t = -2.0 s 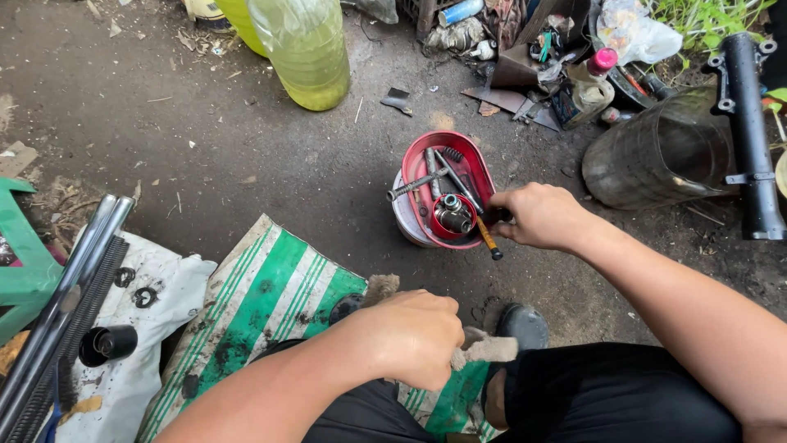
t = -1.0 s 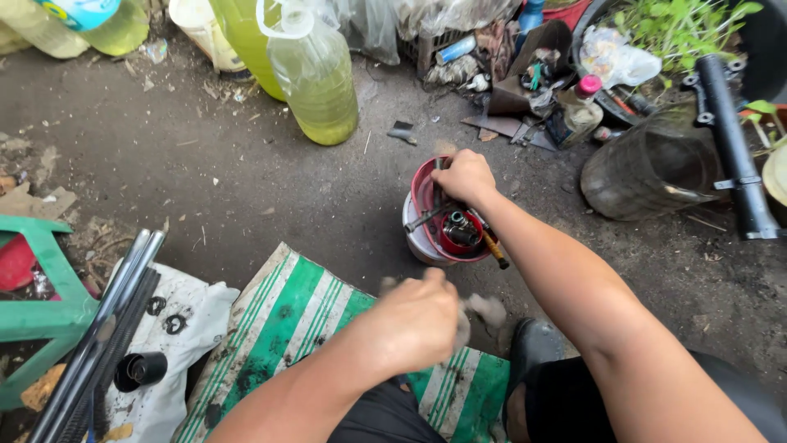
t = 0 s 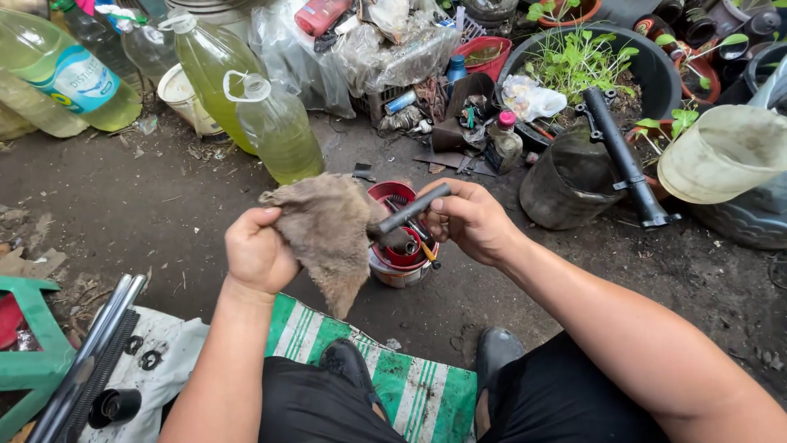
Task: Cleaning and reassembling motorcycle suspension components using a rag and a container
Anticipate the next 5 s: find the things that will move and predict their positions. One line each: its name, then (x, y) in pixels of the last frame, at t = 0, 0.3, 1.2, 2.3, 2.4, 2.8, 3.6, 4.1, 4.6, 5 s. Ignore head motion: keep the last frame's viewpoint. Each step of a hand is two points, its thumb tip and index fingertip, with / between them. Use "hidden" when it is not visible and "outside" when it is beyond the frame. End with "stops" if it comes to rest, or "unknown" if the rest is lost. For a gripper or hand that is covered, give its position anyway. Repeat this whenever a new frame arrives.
grey-brown rag: (328, 234) (366, 250) (367, 227) (379, 262) (358, 268) (336, 264) (393, 237) (396, 264) (399, 270) (420, 258)
dark metal spacer tube: (413, 209) (406, 225) (413, 234) (392, 223) (391, 228) (338, 223) (380, 217) hidden hidden hidden
left hand: (278, 210)/(305, 182) (336, 239)/(370, 204) (324, 249)/(357, 203) (358, 216)/(374, 204) (359, 219)/(377, 210) (309, 205)/(334, 205) (363, 211)/(367, 204) (376, 228)/(376, 230) (389, 234)/(393, 238) (396, 245)/(391, 242)
right hand: (434, 206)/(417, 198) (425, 221)/(407, 208) (434, 224)/(415, 213) (434, 207)/(407, 170) (444, 210)/(406, 166) (407, 248)/(395, 219) (424, 232)/(400, 197) (410, 257)/(417, 243) (419, 251)/(420, 248) (416, 223)/(411, 231)

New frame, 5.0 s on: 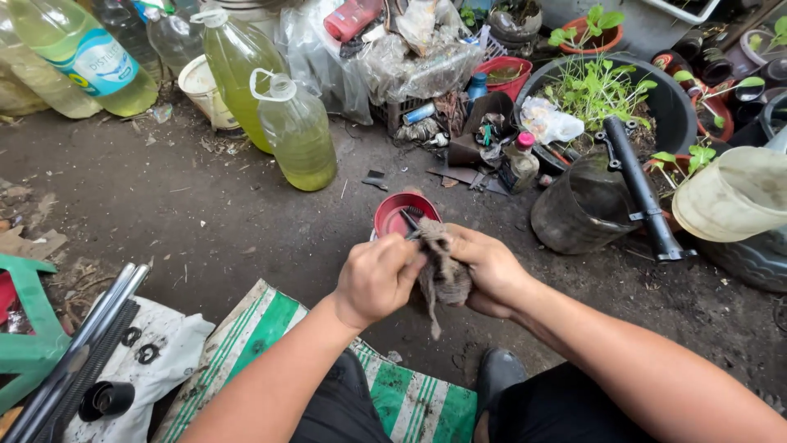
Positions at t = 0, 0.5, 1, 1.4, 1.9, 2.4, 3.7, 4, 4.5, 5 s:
grey-brown rag: (441, 268) (433, 270) (430, 264) (440, 239) (462, 233) (485, 219) (423, 261) (431, 267) (423, 280) (420, 287)
dark metal spacer tube: hidden hidden hidden (417, 233) (430, 229) (402, 219) (401, 254) (374, 226) (355, 222) (350, 223)
left hand: (419, 253)/(414, 249) (419, 257)/(412, 257) (414, 247)/(401, 258) (408, 240)/(413, 222) (395, 253)/(392, 203) (378, 227)/(377, 211) (391, 238)/(389, 236) (372, 228)/(366, 221) (367, 218)/(351, 212) (367, 217)/(348, 212)
right hand: (440, 232)/(432, 239) (430, 250)/(430, 253) (427, 260)/(423, 254) (456, 248)/(449, 228) (457, 248)/(459, 220) (489, 227)/(475, 193) (410, 276)/(412, 248) (420, 273)/(416, 243) (415, 289)/(408, 263) (408, 300)/(402, 276)

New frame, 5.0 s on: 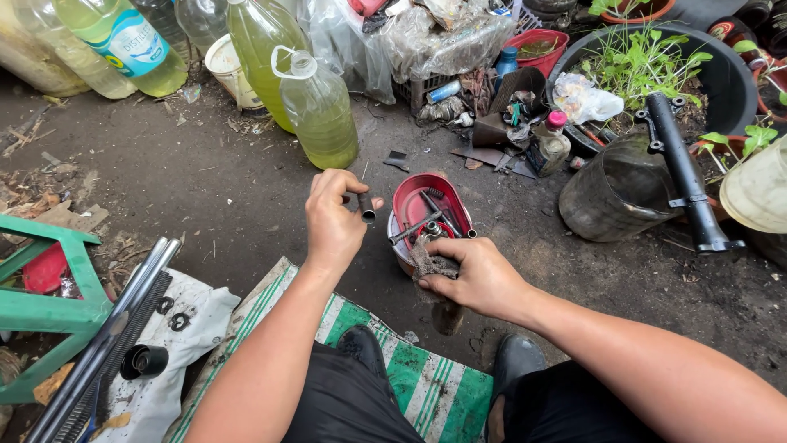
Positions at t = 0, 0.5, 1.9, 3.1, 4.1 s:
grey-brown rag: (434, 271) (479, 357) (470, 341) (535, 215) (494, 238)
dark metal spacer tube: (365, 204) (391, 189) hidden (417, 182) (417, 182)
silver threaded fork cap: (433, 229) (433, 229) (433, 229) (434, 224) (477, 235)
left hand: (383, 199)/(363, 194) (398, 210)/(393, 187) (421, 202)/(440, 200) (430, 235)/(436, 214) (464, 246)/(446, 223)
right hand: (421, 283)/(416, 259) (482, 370)/(473, 359) (486, 355)/(473, 337) (531, 196)/(524, 200) (472, 242)/(465, 224)

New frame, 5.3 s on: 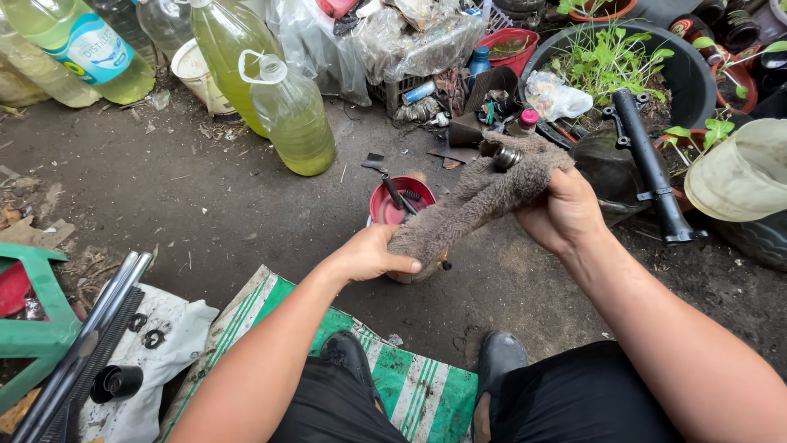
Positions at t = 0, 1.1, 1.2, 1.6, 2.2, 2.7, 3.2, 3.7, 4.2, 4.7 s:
grey-brown rag: (480, 197) (430, 214) (427, 217) (442, 219) (450, 226) (448, 231) (449, 229) (446, 234) (445, 223) (433, 226)
silver threaded fork cap: (505, 158) (448, 191) (443, 195) (439, 207) hidden hidden hidden hidden hidden (422, 223)
left hand: (420, 265)/(415, 250) (370, 216)/(391, 176) (392, 219)/(397, 177) (434, 226)/(428, 193) (419, 225)/(423, 217) (420, 223)/(422, 214) (419, 226)/(422, 216) (428, 240)/(423, 219) (423, 224)/(417, 213) (381, 208)/(394, 206)
right hand: (516, 164)/(513, 145) (452, 199)/(452, 174) (451, 201)/(448, 179) (452, 211)/(436, 196) (458, 234)/(450, 225) (451, 234)/(442, 230) (447, 239)/(435, 227) (448, 243)/(434, 223) (450, 224)/(436, 209) (436, 231)/(433, 228)

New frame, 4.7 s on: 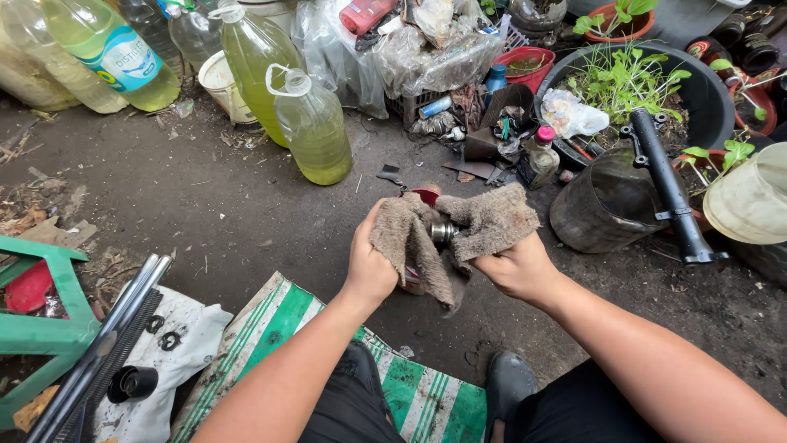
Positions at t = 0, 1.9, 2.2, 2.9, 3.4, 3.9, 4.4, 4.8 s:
grey-brown rag: (453, 236) (475, 239) (472, 247) (474, 244) (465, 245) (476, 243) (476, 242) (465, 255)
silver threaded fork cap: (443, 233) (451, 234) (451, 236) (449, 241) stops
left hand: (401, 217)/(414, 216) (439, 248)/(442, 217) (427, 254)/(437, 231) (425, 250)/(430, 245) (420, 245)/(429, 237) (424, 250)/(433, 217) (423, 270)/(439, 241) (416, 272)/(429, 248)
right hand: (455, 241)/(452, 239) (471, 242)/(464, 229) (466, 245)/(460, 232) (467, 248)/(463, 234) (463, 248)/(461, 235) (465, 249)/(463, 235) (461, 255)/(460, 241) (465, 259)/(466, 243)

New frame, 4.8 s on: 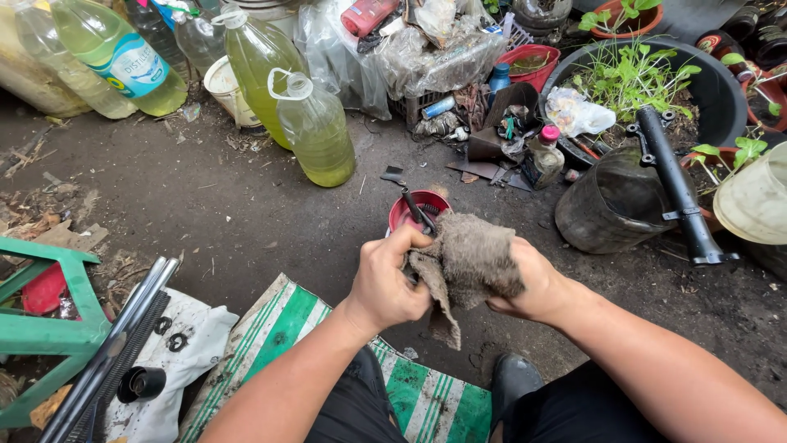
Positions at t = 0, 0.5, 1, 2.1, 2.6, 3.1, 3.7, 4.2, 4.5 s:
grey-brown rag: (465, 261) (466, 244) (469, 252) (478, 232) (462, 256) (453, 246) (481, 243) (494, 252) (508, 228)
silver threaded fork cap: (450, 250) (452, 246) hidden hidden hidden hidden (479, 215) (452, 231) (401, 206)
left hand: (416, 278)/(428, 254) (423, 246)/(418, 220) (419, 261)/(433, 244) (428, 250)/(435, 239) (424, 249)/(433, 235) (420, 242)/(433, 229) (401, 245)/(403, 197) (458, 246)/(452, 213) (401, 217)/(418, 186)
right hand: (465, 264)/(466, 249) (461, 257)/(462, 242) (460, 261)/(463, 246) (457, 269)/(459, 259) (463, 258)/(475, 245) (472, 249)/(476, 251) (494, 203)/(481, 196) (478, 217)/(470, 216) (526, 199)/(513, 192)

